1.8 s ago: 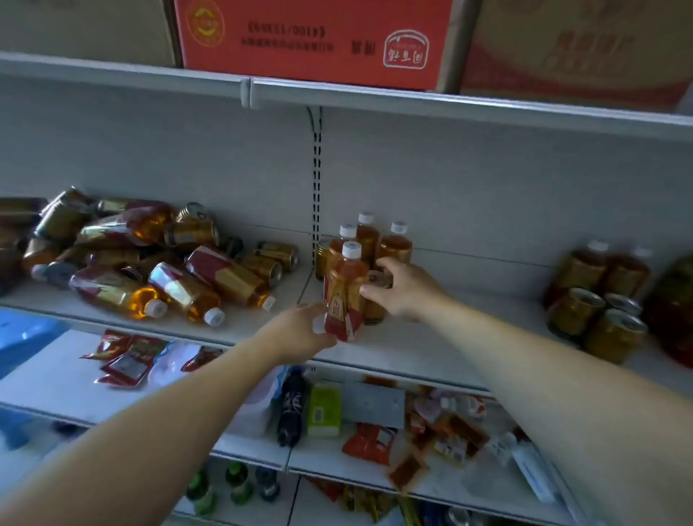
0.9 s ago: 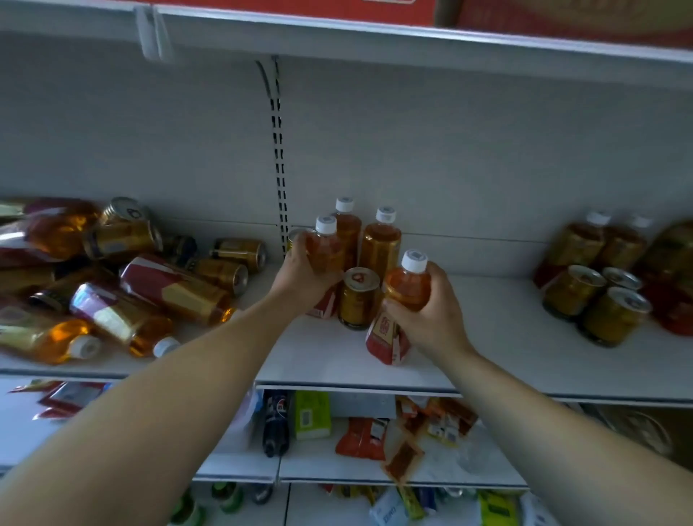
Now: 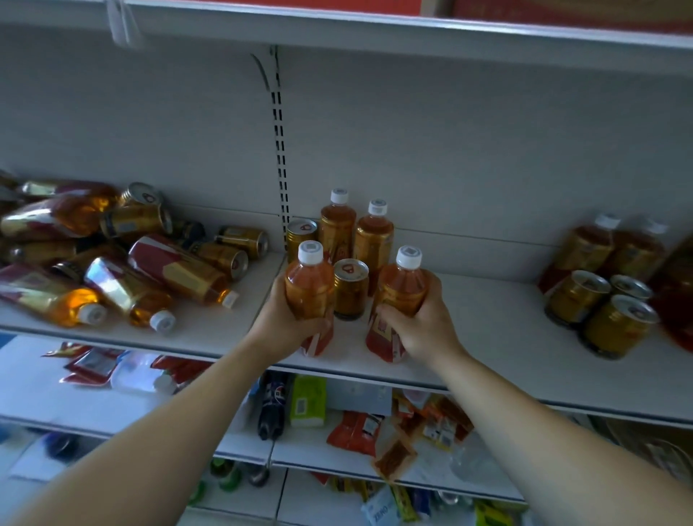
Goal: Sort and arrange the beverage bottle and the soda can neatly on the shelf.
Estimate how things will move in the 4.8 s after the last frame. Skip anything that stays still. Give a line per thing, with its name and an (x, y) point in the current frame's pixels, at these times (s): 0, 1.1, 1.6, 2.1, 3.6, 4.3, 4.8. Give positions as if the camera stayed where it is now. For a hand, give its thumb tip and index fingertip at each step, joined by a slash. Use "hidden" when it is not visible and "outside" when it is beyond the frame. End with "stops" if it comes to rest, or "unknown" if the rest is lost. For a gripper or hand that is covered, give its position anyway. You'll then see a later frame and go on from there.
amber drink bottle with white cap: (397, 306) (574, 325) (572, 299) (539, 270) (521, 252) stops
amber drink bottle with white cap: (311, 298) (510, 306) (528, 295) (498, 270) (482, 247) stops
gold soda can: (576, 298) (576, 298) (576, 298) (576, 298) (576, 298) (571, 298) (548, 331)
gold soda can: (618, 326) (618, 326) (618, 326) (618, 326) (618, 326) (622, 329) (614, 343)
left hand: (330, 325)/(302, 271) (498, 342)/(491, 289) (521, 327)/(496, 279) (491, 305)/(472, 263) (564, 324)/(530, 283) (573, 311)/(578, 280) (573, 353)/(542, 310)
right hand: (378, 306)/(405, 273) (556, 317)/(593, 281) (560, 296)/(572, 264) (529, 265)/(537, 233) (613, 297)/(616, 263) (627, 329)/(633, 303) (614, 348)/(615, 312)

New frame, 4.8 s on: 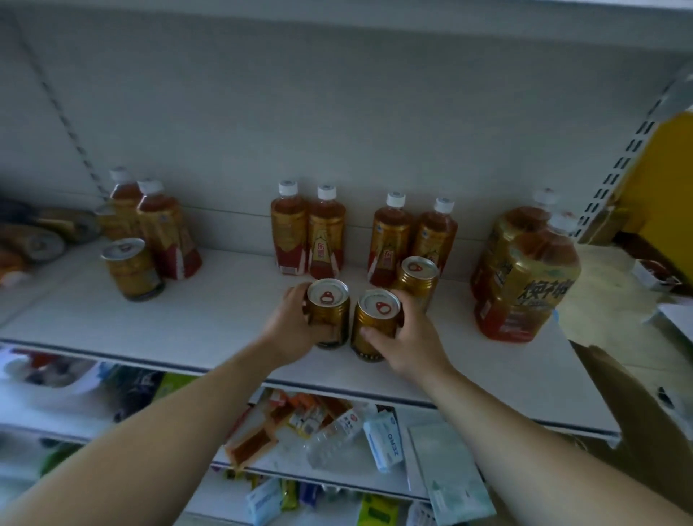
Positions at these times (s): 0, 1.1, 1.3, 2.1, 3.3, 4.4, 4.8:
amber drink bottle with white cap: (127, 204) (127, 204) (127, 204) (127, 204) (168, 218) (312, 286) (325, 266)
amber drink bottle with white cap: (168, 231) (168, 231) (168, 231) (168, 231) (220, 261) (366, 302) (370, 276)
gold soda can: (327, 312) (13, 308) (18, 295) (18, 272) hidden (37, 264) (37, 264)
gold soda can: (376, 323) (88, 316) (86, 303) (76, 285) stops
left hand: (336, 334)/(321, 291) (34, 327)/(30, 288) (42, 308)/(33, 275) (45, 239)/(53, 209) (169, 221)/(187, 182) (311, 306)/(309, 254) (326, 285)/(323, 232)
right hand: (358, 328)/(379, 292) (56, 321)/(86, 281) (50, 310)/(94, 271) (67, 239)/(112, 226) (197, 242)/(228, 223) (342, 293)/(377, 258) (354, 263)/(378, 232)

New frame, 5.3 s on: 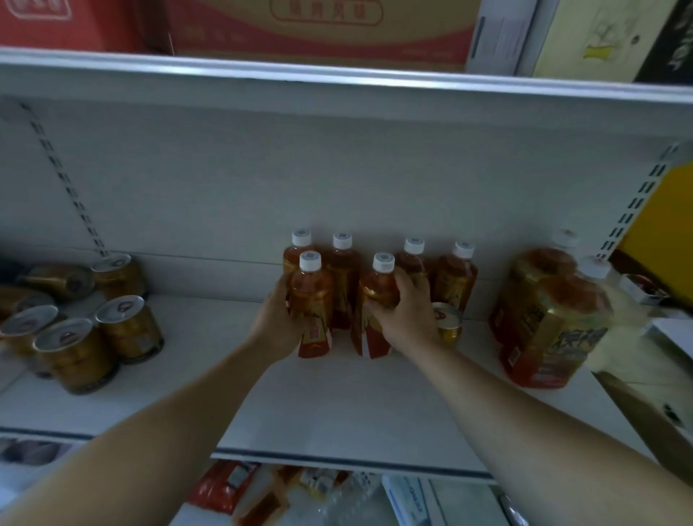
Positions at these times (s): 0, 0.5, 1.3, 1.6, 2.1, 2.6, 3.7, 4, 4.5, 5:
gold soda can: (130, 329) (130, 329) (130, 329) (130, 329) (130, 329) (130, 329) (130, 329) (130, 329) (129, 284) (140, 271)
gold soda can: (28, 334) (28, 334) (28, 334) (28, 334) (28, 334) (28, 334) (27, 333) (42, 322) (63, 303) (75, 294)
gold soda can: (76, 355) (76, 355) (76, 355) (76, 355) (76, 355) (76, 355) (78, 353) (88, 343) (105, 323) (119, 308)
gold soda can: (444, 323) (444, 323) (429, 334) (432, 332) (393, 359) (258, 373) (156, 347) (164, 331) (177, 316) (189, 300)
left hand: (312, 321)/(307, 274) (305, 319)/(300, 274) (323, 337)/(300, 288) (352, 386)/(326, 343) (343, 400)/(320, 359) (186, 425)/(176, 384) (73, 360)/(57, 311) (84, 352)/(74, 302) (104, 326)/(90, 283) (121, 311)/(92, 273)
right hand: (365, 299)/(384, 261) (366, 291)/(387, 256) (404, 310)/(429, 274) (416, 343)/(451, 299) (385, 366)/(408, 328) (227, 387)/(257, 342) (106, 360)/(148, 316) (116, 341)/(156, 295) (139, 322)/(178, 280) (156, 307)/(191, 269)

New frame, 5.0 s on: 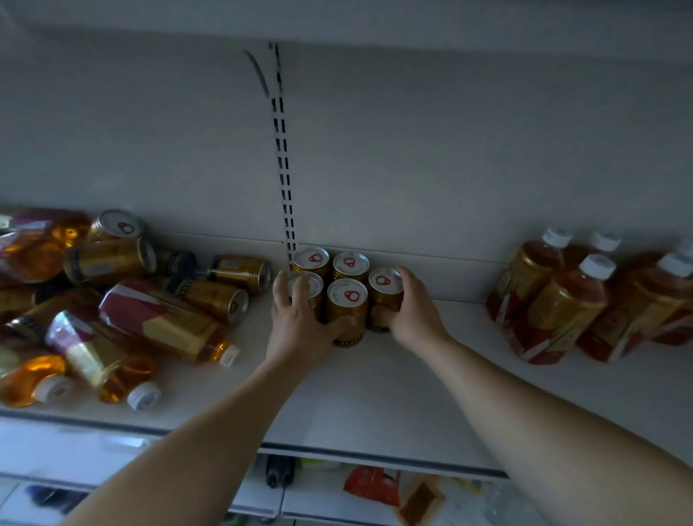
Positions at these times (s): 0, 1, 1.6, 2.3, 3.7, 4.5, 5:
amber drink bottle with white cap: (167, 322) (167, 322) (167, 322) (167, 322) (167, 322) (171, 316) (162, 301)
amber drink bottle with white cap: (102, 357) (102, 357) (102, 357) (102, 357) (102, 357) (129, 358) (129, 356)
gold soda can: (346, 311) (330, 351) (298, 339) (302, 335) stops
gold soda can: (384, 298) (346, 306) stops
left hand: (352, 315)/(306, 271) (296, 410)/(274, 355) (275, 424)/(264, 363) (335, 398)/(307, 359) outside (96, 374)/(128, 308) (98, 374)/(148, 320)
right hand: (371, 309)/(395, 267) (307, 363)/(339, 312) (274, 350)/(314, 298) (424, 365)/(466, 311) (72, 369)/(143, 300) (176, 352)/(205, 300) (157, 322)/(207, 283)

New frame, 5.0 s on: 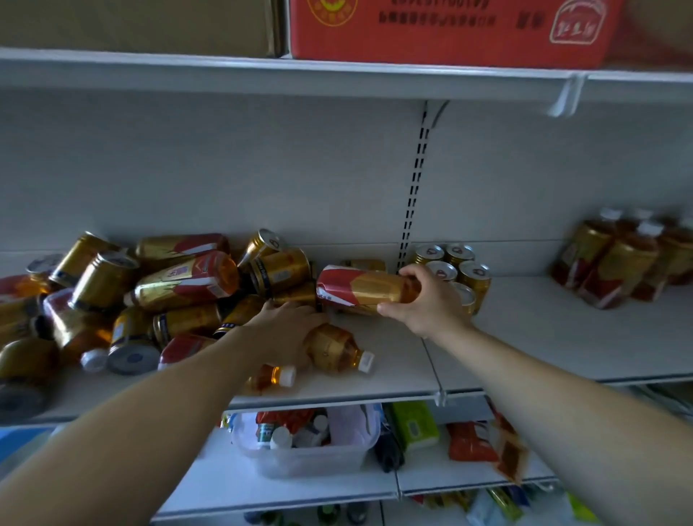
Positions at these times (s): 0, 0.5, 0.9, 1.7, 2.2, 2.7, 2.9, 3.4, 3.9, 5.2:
amber drink bottle with white cap: (368, 290) (394, 262) (386, 308) (463, 335) outside outside outside outside outside outside
amber drink bottle with white cap: (325, 345) (327, 305) (330, 306) (378, 324) (626, 345) outside outside outside outside outside
left hand: (314, 360)/(333, 313) (326, 331)/(320, 282) (338, 319)/(320, 284) (385, 343)/(374, 301) (642, 365)/(604, 312) outside/(676, 293) outside/(668, 280) outside/(676, 267) outside outside/(681, 274)
right hand: (377, 304)/(398, 271) (393, 251)/(430, 214) (370, 299)/(387, 279) (444, 337)/(470, 322) outside outside outside outside outside outside

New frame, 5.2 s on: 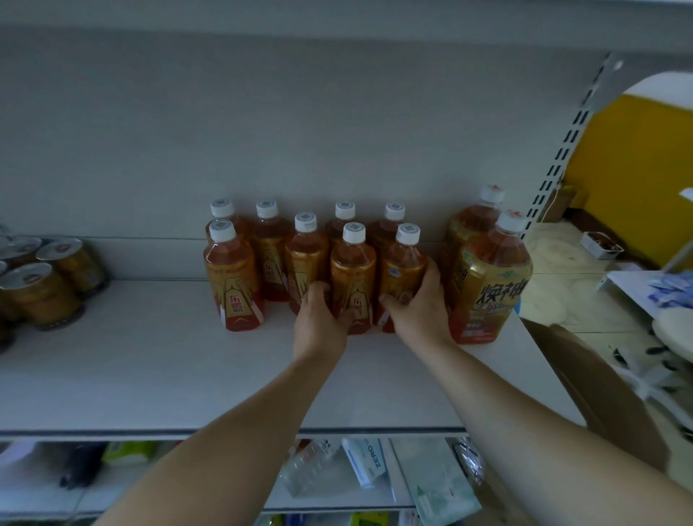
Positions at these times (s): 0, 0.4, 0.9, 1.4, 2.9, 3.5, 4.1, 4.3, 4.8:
amber drink bottle with white cap: (234, 277) (234, 271) (239, 275) (234, 289) (357, 312) (354, 311) (339, 310) (344, 312) (347, 311)
amber drink bottle with white cap: (306, 264) (306, 264) (307, 268) (294, 287) (408, 311) (406, 309) (392, 310) (395, 310) (398, 310)
amber drink bottle with white cap: (401, 279) (394, 256) stops
amber drink bottle with white cap: (353, 280) (346, 251) stops
left hand: (353, 310)/(331, 289) (263, 285)/(244, 266) (253, 286)/(219, 245) (244, 303)/(217, 253) (373, 344)/(347, 289) (363, 346)/(345, 273) (346, 341)/(326, 266) (352, 347)/(341, 277) (350, 360)/(325, 282)
right hand: (382, 293)/(420, 253) (345, 275)/(381, 234) (283, 253)/(318, 206) (285, 253)/(295, 243) (389, 325)/(430, 277) (383, 331)/(419, 265) (368, 330)/(403, 276) (366, 328)/(403, 280) (369, 326)/(409, 280)

